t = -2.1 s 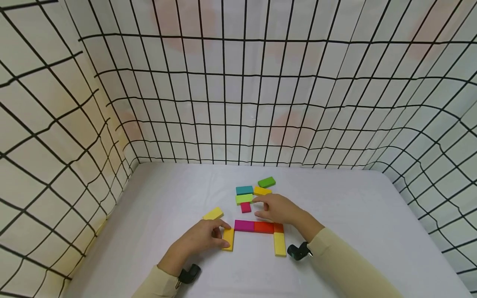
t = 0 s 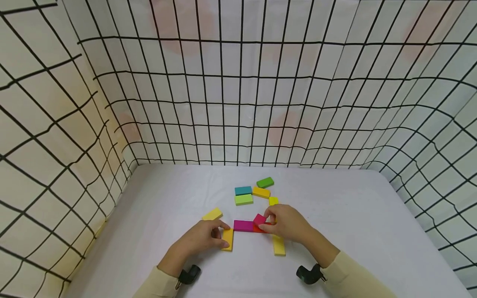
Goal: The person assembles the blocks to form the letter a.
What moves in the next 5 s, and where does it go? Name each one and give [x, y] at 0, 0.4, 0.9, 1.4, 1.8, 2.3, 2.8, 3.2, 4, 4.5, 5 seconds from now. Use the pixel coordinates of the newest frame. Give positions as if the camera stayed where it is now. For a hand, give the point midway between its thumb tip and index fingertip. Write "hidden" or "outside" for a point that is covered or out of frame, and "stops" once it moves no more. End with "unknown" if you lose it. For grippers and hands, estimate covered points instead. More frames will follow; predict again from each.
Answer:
small pink square block: [259, 220] [265, 227] [269, 249] [273, 262] stops
right hand: [266, 225] [272, 233] [276, 254] [280, 267] [281, 268] [282, 268] [283, 262] [284, 227] [279, 221] stops

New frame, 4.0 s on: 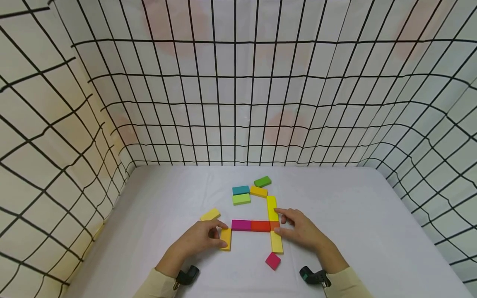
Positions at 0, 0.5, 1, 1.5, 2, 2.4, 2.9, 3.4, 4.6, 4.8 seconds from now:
pale yellow rectangular block: [211, 214] [211, 214] [211, 216] [214, 221] [214, 221] [214, 221] [210, 219] [215, 220] [241, 258] [238, 260]
left hand: [231, 236] [229, 231] [209, 221] [214, 226] [219, 222] [218, 221] [212, 222] [219, 223] [243, 258] [241, 259]

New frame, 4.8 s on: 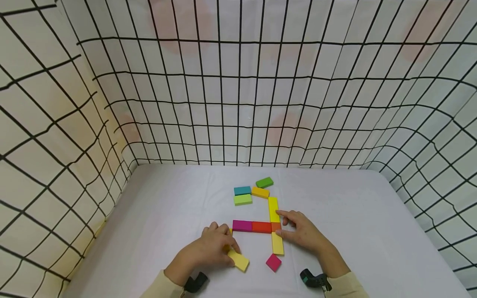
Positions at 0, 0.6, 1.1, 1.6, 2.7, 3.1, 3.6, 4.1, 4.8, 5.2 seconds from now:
left hand: [241, 259] [237, 262] [228, 237] [228, 238] [239, 258] [239, 262] [239, 261] [236, 252] [229, 235] [229, 235]
right hand: [278, 221] [278, 221] [278, 222] [278, 221] [278, 221] [278, 222] [278, 221] [278, 220] [280, 189] [274, 181]

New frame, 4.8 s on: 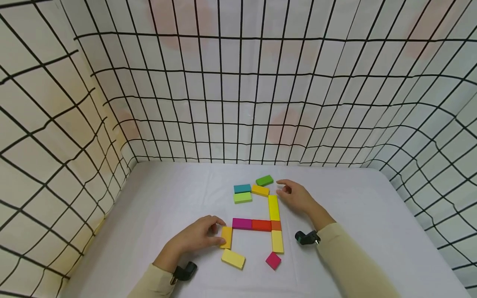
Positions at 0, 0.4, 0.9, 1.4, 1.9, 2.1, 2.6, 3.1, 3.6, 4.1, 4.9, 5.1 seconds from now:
green rectangular block: [265, 180] [264, 181] [270, 179] [272, 180] [274, 182] [275, 184] [268, 199] [262, 226] [257, 265] [256, 271] stops
left hand: [229, 233] [229, 233] [229, 233] [230, 235] [231, 238] [231, 237] [231, 237] [231, 237] [231, 235] [235, 225] stops
right hand: [280, 187] [274, 179] [279, 181] [281, 181] [284, 184] [284, 187] [278, 201] [272, 228] [268, 265] [268, 274] [260, 271] [260, 270]

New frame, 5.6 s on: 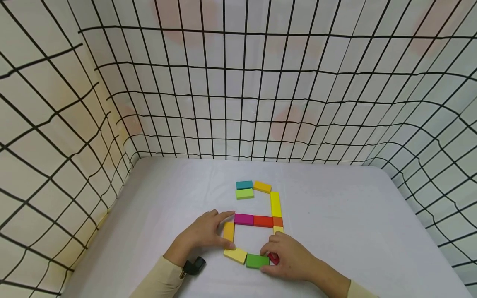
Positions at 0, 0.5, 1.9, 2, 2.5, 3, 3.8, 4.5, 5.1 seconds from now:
right hand: [263, 264] [258, 261] [259, 264] [259, 264] [259, 264] [267, 259] [278, 259] [269, 263] [265, 266]

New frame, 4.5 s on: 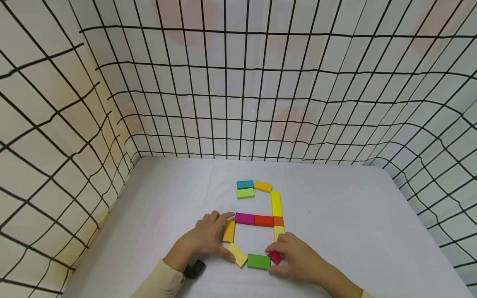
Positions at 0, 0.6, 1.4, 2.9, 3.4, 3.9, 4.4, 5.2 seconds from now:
left hand: [239, 235] [239, 234] [239, 236] [242, 255] [242, 256] [235, 232] [237, 252] [238, 242]

